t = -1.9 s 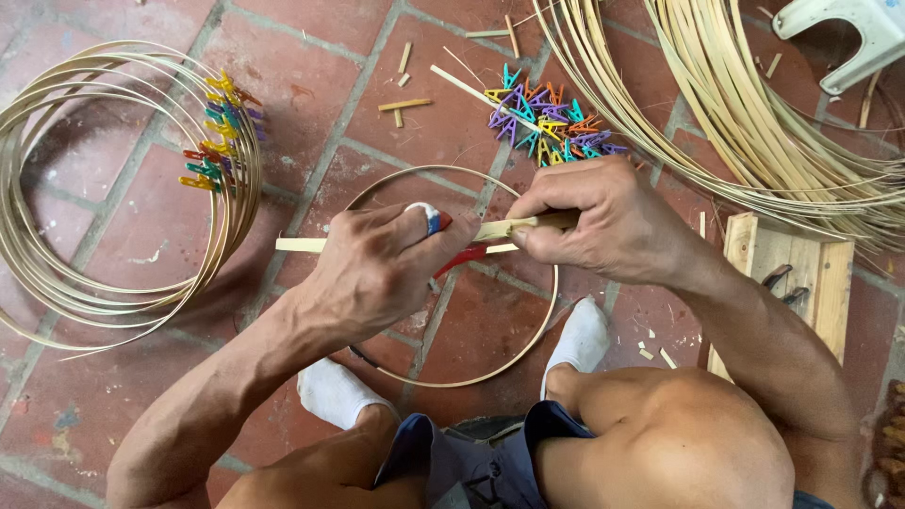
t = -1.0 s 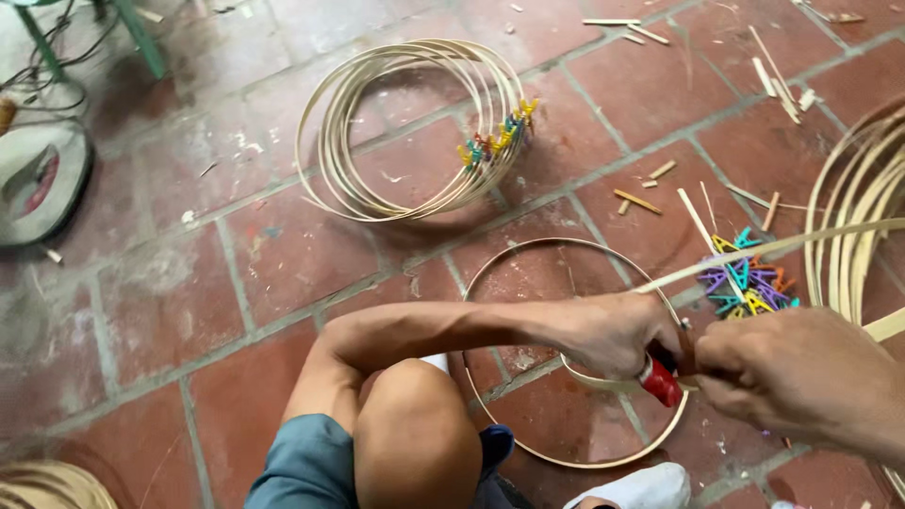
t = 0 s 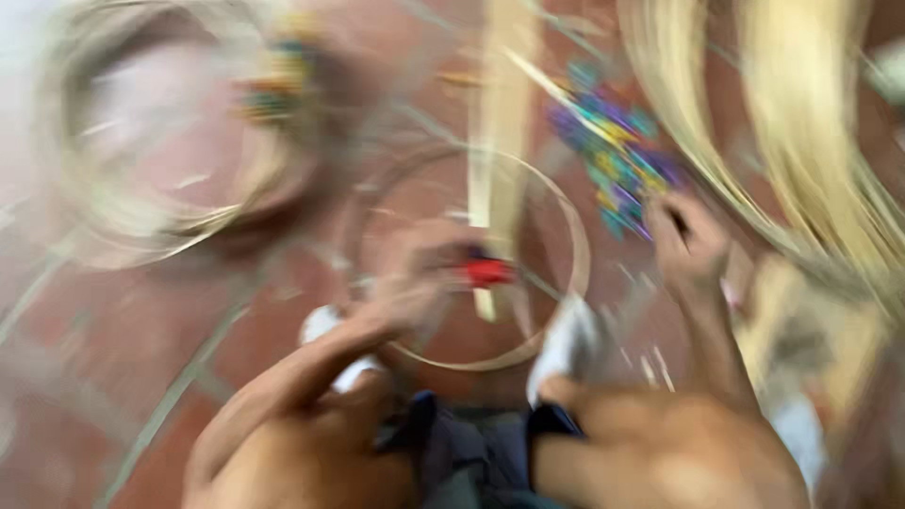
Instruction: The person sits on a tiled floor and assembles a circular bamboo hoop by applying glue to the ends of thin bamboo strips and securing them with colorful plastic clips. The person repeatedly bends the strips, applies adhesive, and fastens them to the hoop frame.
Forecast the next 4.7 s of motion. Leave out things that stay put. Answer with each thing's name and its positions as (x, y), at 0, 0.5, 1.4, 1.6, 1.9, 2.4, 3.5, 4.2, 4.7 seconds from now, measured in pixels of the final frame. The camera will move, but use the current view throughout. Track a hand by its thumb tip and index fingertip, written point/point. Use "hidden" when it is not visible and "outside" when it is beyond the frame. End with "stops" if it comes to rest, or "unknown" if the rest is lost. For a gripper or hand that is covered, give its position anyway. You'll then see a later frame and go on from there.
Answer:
thin bamboo strip: (502, 156) (526, 166) (543, 223) (541, 229) (542, 228) (542, 232) (506, 209) (499, 198) (521, 184)
white glue bottle with red nozzle: (712, 318) (712, 318) (690, 329) (673, 331) (680, 337) (683, 351) (722, 299) (723, 325) (723, 325)
left hand: (477, 273)/(489, 239) (456, 280)/(447, 247) (529, 360)/(544, 291) (530, 362)/(540, 293) (530, 361)/(540, 293) (529, 358)/(549, 295) (511, 340)/(526, 284) (500, 318)/(510, 275) (495, 308)/(517, 262)
right hand: (656, 207)/(656, 197) (770, 353)/(781, 343) (672, 354)/(732, 307) (661, 348)/(687, 307) (672, 364)/(676, 310) (715, 397)/(674, 314) (704, 306)/(747, 278) (643, 266)/(679, 243) (639, 261)/(659, 244)

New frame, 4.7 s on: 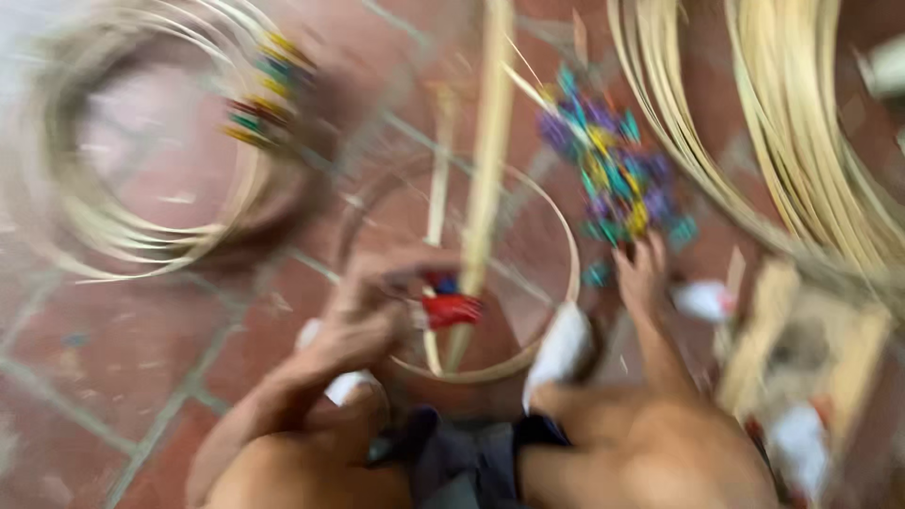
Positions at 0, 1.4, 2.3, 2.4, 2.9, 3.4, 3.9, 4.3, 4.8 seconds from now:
thin bamboo strip: (474, 184) (490, 224) (518, 238) (520, 240) (512, 228) (512, 252) (505, 261) (299, 173) (113, 188)
purple plastic clip: hidden (617, 290) (525, 344) (528, 340) (524, 336) (518, 380) (518, 394) (309, 261) hidden
teal plastic clip: (597, 274) (597, 274) (597, 274) (597, 274) (597, 274) (709, 244) (487, 342) (221, 212) (187, 182)
left hand: (460, 309)/(477, 261) (472, 342)/(487, 302) (473, 372)/(497, 328) (501, 360)/(526, 308) (476, 357)/(492, 315) (478, 386)/(485, 364) (488, 403)/(485, 373) (240, 274)/(293, 215) (191, 191)/(199, 189)
right hand: (617, 252)/(634, 234) (617, 297)/(623, 280) (553, 369)/(528, 330) (567, 369)/(540, 326) (599, 262)/(621, 267) (728, 246)/(741, 224) (473, 343)/(465, 317) (576, 252)/(583, 206) (554, 309)/(545, 292)

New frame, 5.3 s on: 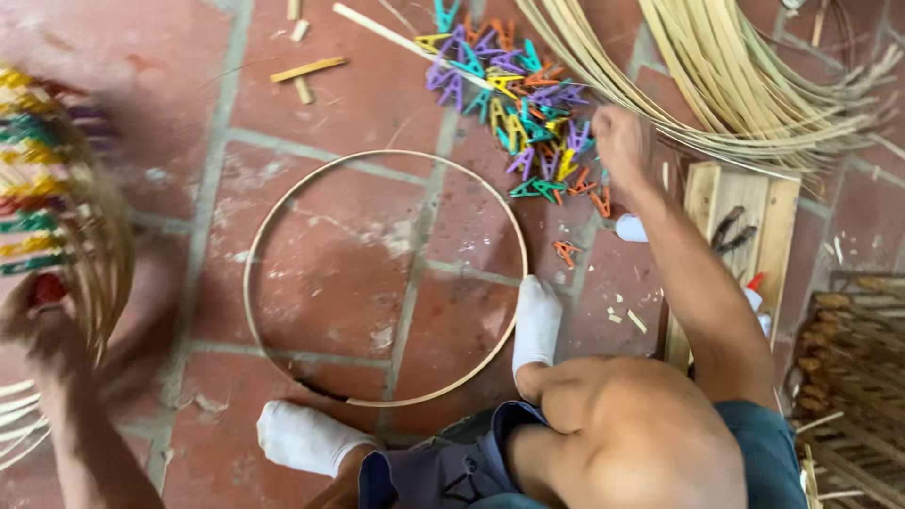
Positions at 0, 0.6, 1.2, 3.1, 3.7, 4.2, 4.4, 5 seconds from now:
thin bamboo strip: hidden (573, 78) (398, 308) (442, 377) (381, 281) (365, 283) (364, 285) (370, 274)
left hand: (113, 272)/(109, 265) (93, 285)/(90, 274) (272, 266)/(272, 249) (217, 288)/(237, 290) (356, 192)/(367, 185) (376, 198)/(395, 188) (384, 198)/(395, 190) unknown
right hand: (601, 118)/(599, 125) (599, 77)/(597, 75) (656, 211)/(658, 195) (463, 189)/(446, 181) (449, 204)/(441, 196) (442, 200)/(440, 203) (441, 201)/(441, 204) (479, 201)/(482, 204)

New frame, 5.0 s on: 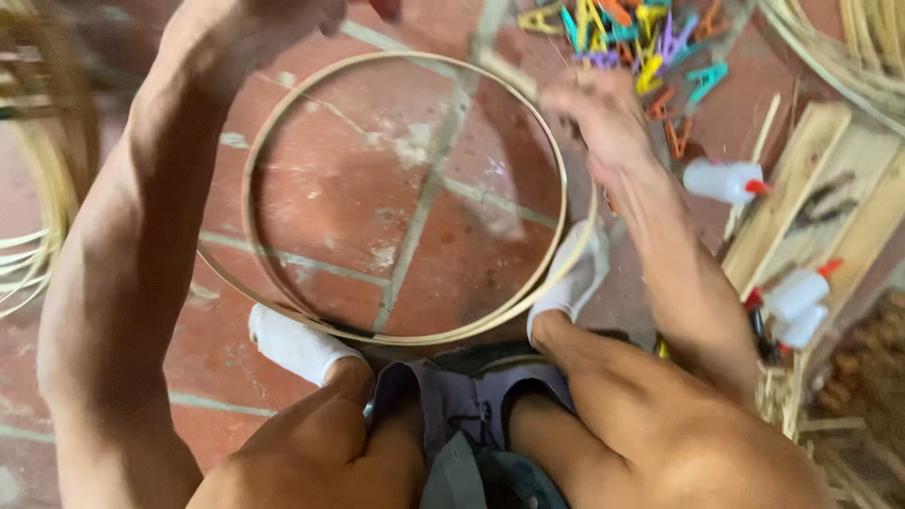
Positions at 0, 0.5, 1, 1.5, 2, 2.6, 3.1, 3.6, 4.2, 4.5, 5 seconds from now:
thin bamboo strip: (396, 177) outside outside (608, 376) (302, 228) (363, 295) (386, 310) (404, 304) (407, 302) (411, 294) (370, 211)
white glue bottle with red nozzle: (724, 181) (724, 181) (724, 181) (724, 181) (724, 181) (733, 206) (672, 505) outside hidden outside (775, 228)
right hand: (547, 105)/(550, 110) (611, 461)/(619, 463) outside outside (741, 237)/(771, 231) (697, 216)/(781, 177) (602, 438)/(645, 414) (673, 504)/(650, 482) outside (653, 394)/(718, 351) (726, 204)/(784, 195)

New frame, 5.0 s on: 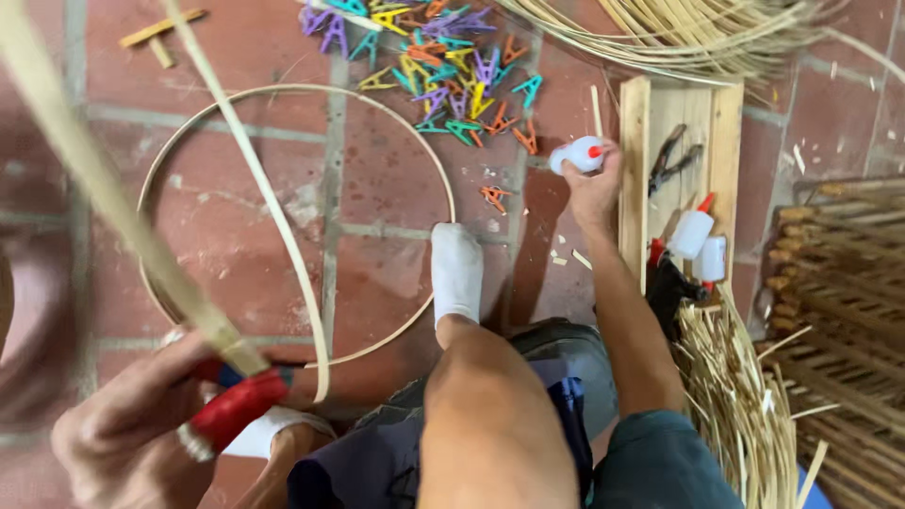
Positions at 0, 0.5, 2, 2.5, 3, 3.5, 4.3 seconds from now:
thin bamboo strip: (177, 198) (230, 209) (293, 200) (294, 195) (289, 222) outside outside
white glue bottle with red nozzle: (580, 157) (551, 153) stops
orange plastic clip: (493, 198) (494, 193) (363, 325) (360, 347) (371, 380) outside hidden
orange plastic clip: hidden hidden hidden (503, 44) (231, 413) outside outside
left hand: (245, 407)/(223, 348) (272, 386)/(275, 325) (322, 388)/(313, 333) (335, 383)/(328, 351) (347, 392)/(335, 367) outside outside
right hand: (562, 159)/(596, 136) (482, 203)/(488, 183) (526, 95)/(534, 89) (496, 59)/(492, 35) (294, 394)/(232, 371) (424, 209)/(401, 148) (454, 197)/(451, 192)

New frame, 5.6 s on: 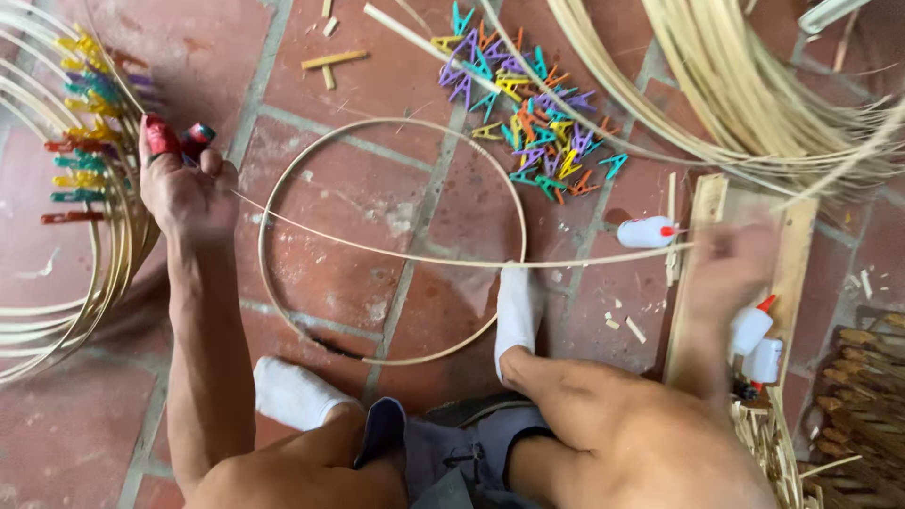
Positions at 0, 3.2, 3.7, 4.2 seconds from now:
thin bamboo strip: (474, 263) (443, 342) (440, 343) (429, 354)
right hand: (706, 234)/(713, 236) (477, 151)/(468, 145) (479, 154)/(467, 140) (467, 156)/(456, 142)

